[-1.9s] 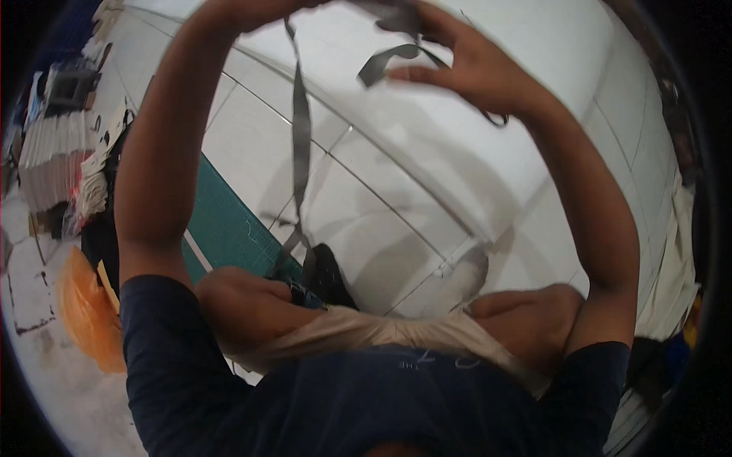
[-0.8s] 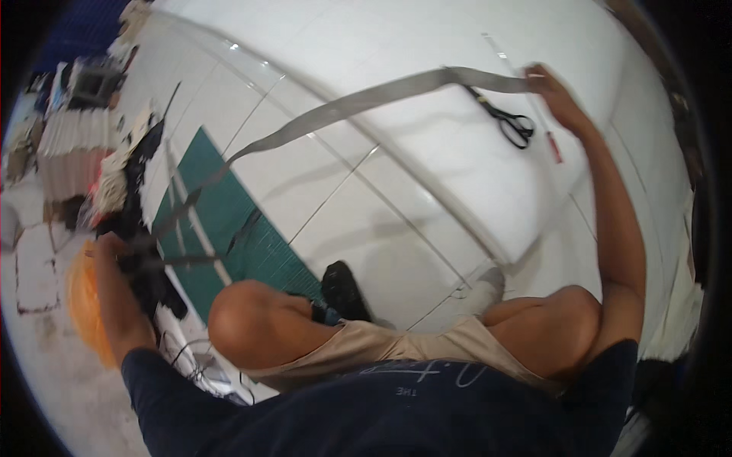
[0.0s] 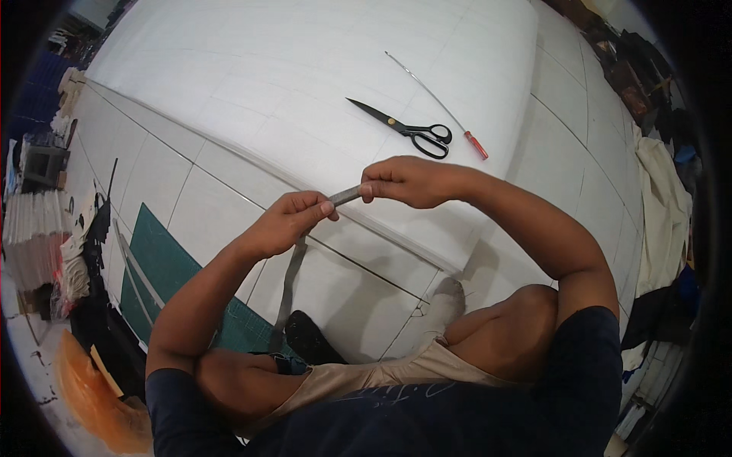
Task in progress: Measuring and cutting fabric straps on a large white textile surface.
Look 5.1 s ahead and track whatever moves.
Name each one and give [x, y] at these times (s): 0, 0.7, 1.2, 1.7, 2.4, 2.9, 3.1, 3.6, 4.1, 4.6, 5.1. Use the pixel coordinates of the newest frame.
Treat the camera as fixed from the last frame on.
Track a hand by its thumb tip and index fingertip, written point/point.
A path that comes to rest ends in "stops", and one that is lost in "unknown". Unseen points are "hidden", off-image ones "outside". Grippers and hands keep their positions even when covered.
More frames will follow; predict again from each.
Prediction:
long grey fabric strap: [295, 263] [254, 293] [189, 272] [128, 309] [107, 113] [140, 87] [149, 90] [140, 90] [131, 146] [135, 126] [142, 90]
long red-handled metal needle tool: [446, 110] [446, 110] [444, 99] [271, 27] [242, 66] [248, 63] [255, 60] [204, 48] [135, 80] [135, 81] [129, 81]
left hand: [330, 206]/[330, 222] [348, 195]/[346, 188] [138, 239]/[140, 240] [90, 260]/[94, 259] [113, 130]/[115, 136] [157, 102]/[159, 107] [165, 104]/[165, 110] [170, 96]/[172, 100] stops
right hand: [361, 194]/[373, 201] [361, 175]/[381, 187] [480, 140]/[483, 132] [320, 40]/[330, 39] [288, 82]/[291, 78] [290, 77]/[295, 74] [296, 77]/[302, 74] [238, 49]/[245, 44] [166, 67]/[163, 66] stops

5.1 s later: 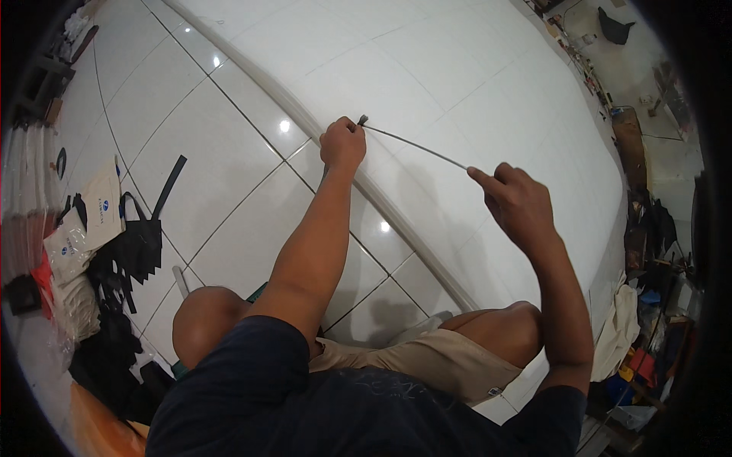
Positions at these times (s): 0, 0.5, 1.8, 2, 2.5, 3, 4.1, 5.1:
long grey fabric strap: [361, 121] [345, 158] [336, 176] [336, 176] [336, 176] [311, 206] [331, 241] [312, 236]
long red-handled metal needle tool: [429, 151] [399, 96] [483, 37] [475, 96] [465, 138] stops
stack of large white foam sheets: [457, 97] [457, 97] [440, 101] [412, 78] [382, 36] [538, 145] stops
left hand: [359, 128]/[354, 132] [348, 123]/[310, 140] [327, 118]/[325, 127] [307, 124]/[349, 130] [326, 133]/[332, 145] [324, 149]/[312, 156] [343, 132]/[339, 133] [341, 135]/[341, 140]
right hand: [495, 188]/[478, 172] [448, 68]/[437, 70] [531, 46]/[527, 41] [506, 148]/[510, 140] [353, 223]/[353, 221] [333, 157]/[327, 161] [361, 132]/[359, 131] [343, 143]/[352, 138]

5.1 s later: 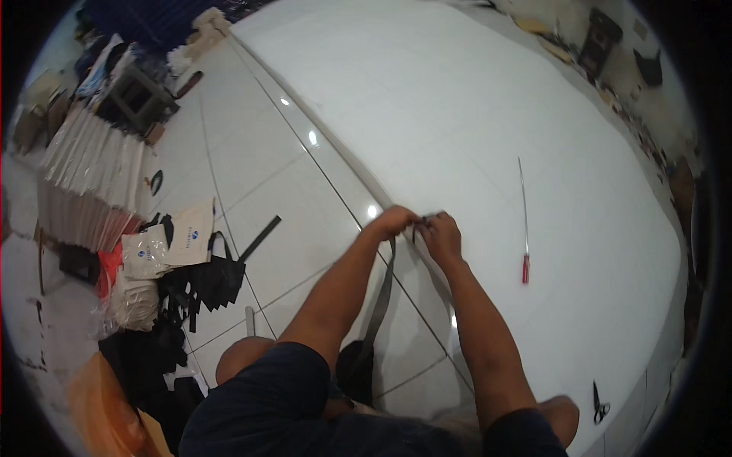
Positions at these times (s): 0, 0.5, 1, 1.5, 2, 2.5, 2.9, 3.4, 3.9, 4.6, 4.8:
long grey fabric strap: [382, 297] [391, 302] [392, 299] [407, 312] [395, 302] [407, 300] [406, 297] [395, 287] [370, 293] [380, 300] [374, 297]
left hand: [419, 220]/[418, 225] [419, 219]/[413, 225] [418, 213]/[415, 215] [415, 219]/[415, 221] [406, 211]/[400, 213] [411, 211]/[406, 209] [413, 210]/[411, 212] [407, 215]/[399, 212] [394, 207]/[381, 206] [391, 215]/[383, 211] [392, 214]/[384, 211]
right hand: [420, 227]/[428, 223] [432, 220]/[434, 221] [420, 232]/[420, 227] [415, 212]/[411, 210] [413, 215]/[405, 210] [419, 213]/[421, 211] [421, 218]/[424, 217] [444, 234]/[447, 211] [596, 413]/[601, 404] [598, 416]/[603, 409] [586, 427]/[589, 426]

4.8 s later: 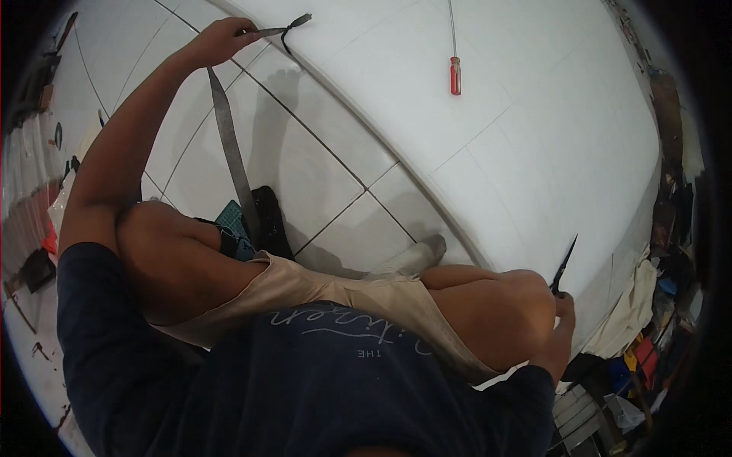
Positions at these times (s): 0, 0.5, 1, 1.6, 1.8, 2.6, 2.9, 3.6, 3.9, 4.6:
long grey fabric strap: [229, 139] [241, 131] [228, 126] [212, 136] [256, 163] [398, 235] [405, 251] [392, 256] [373, 249] [379, 242]
black tailor's scissors: [560, 272] [575, 270] [415, 59] [491, 83] [583, 184] [583, 227] stops
stack of large white foam sheets: [492, 103] [492, 103] [492, 103] [492, 103] [492, 103] [492, 103] [492, 103] [492, 103] [492, 103] [562, 233]
left hand: [260, 35]/[254, 36] [271, 26]/[264, 33] [251, 14]/[245, 22] [244, 39]/[254, 41] [282, 94]/[291, 103] [420, 196]/[467, 169] [424, 191]/[469, 163] [433, 187]/[474, 161] [436, 161]/[408, 137] [489, 182]/[448, 195]
right hand: [558, 298]/[561, 297] [546, 271]/[544, 271] [438, 102]/[477, 78] [512, 115]/[537, 124] [576, 208]/[584, 222] [534, 299]/[554, 304] [524, 302]/[542, 306] [527, 304]/[543, 302] [532, 308]/[548, 306] [548, 316]/[557, 323]

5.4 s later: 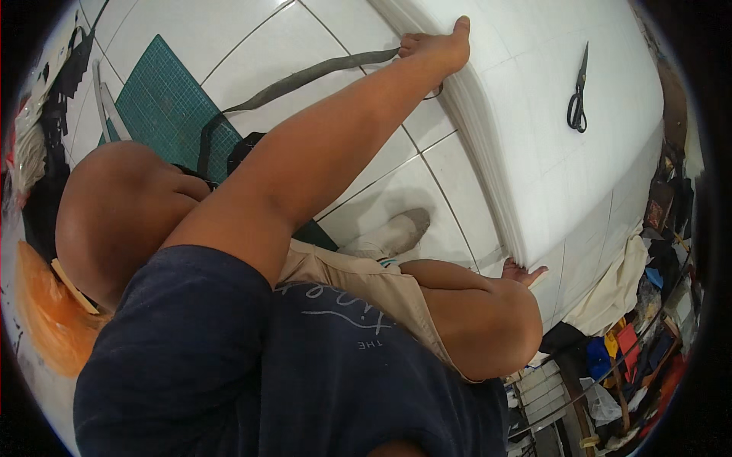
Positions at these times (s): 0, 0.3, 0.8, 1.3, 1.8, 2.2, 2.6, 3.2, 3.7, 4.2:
long grey fabric strap: [292, 82] [297, 84] [304, 86] [294, 91] [430, 102] [432, 104] [430, 104] [430, 102] [418, 102] [407, 100]
stack of large white foam sheets: [555, 103] [566, 114] [566, 119] [551, 130] [513, 114] [494, 115] [493, 117] [492, 117] [486, 120] [498, 117]
left hand: [462, 23]/[411, 41] [470, 22]/[400, 35] [480, 33]/[410, 41] [490, 28]/[446, 45] [478, 27]/[452, 48] [475, 19]/[455, 55] [475, 18]/[454, 50] [475, 17]/[457, 45] [463, 25]/[447, 57] [458, 32]/[424, 43]
right hand: [549, 265]/[534, 253] [566, 264]/[559, 255] [518, 213]/[492, 208] [492, 177]/[509, 177] [492, 191]/[490, 191] [501, 194]/[498, 190] [499, 188]/[495, 183] [501, 182]/[498, 174] [492, 175]/[490, 170] [490, 179]/[486, 175]

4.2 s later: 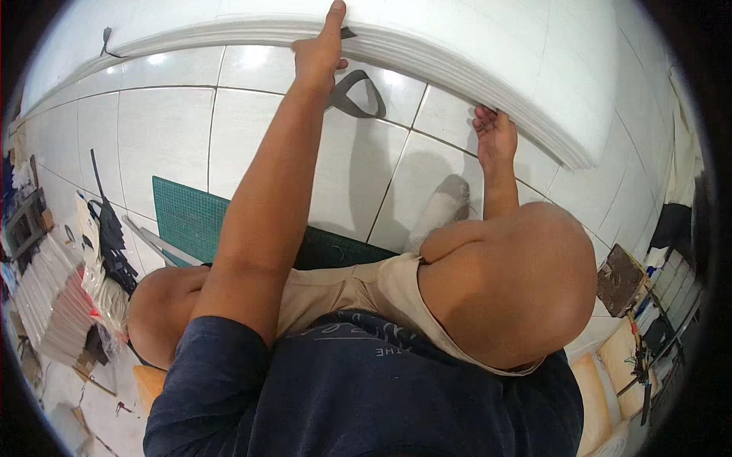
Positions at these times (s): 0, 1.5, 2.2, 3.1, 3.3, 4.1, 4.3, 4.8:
long grey fabric strap: [352, 94] [285, 152] [284, 152] [262, 173] [258, 177] [330, 120] [232, 200] [236, 203]
stack of large white foam sheets: [480, 34] outside outside outside outside outside stops
left hand: [330, 5]/[326, 35] [348, 11]/[316, 57] [345, 11]/[321, 49] [338, 5]/[304, 49] [339, 8]/[302, 48] [360, 30]/[375, 32] [385, 46]/[370, 47] [332, 7]/[344, 27]
right hand: [497, 103]/[490, 101] [590, 107]/[598, 129] [596, 120]/[603, 136] [534, 57]/[553, 39] [503, 50]/[518, 26] [355, 65]/[334, 23] [381, 56]/[359, 20] [371, 9]/[363, 4]

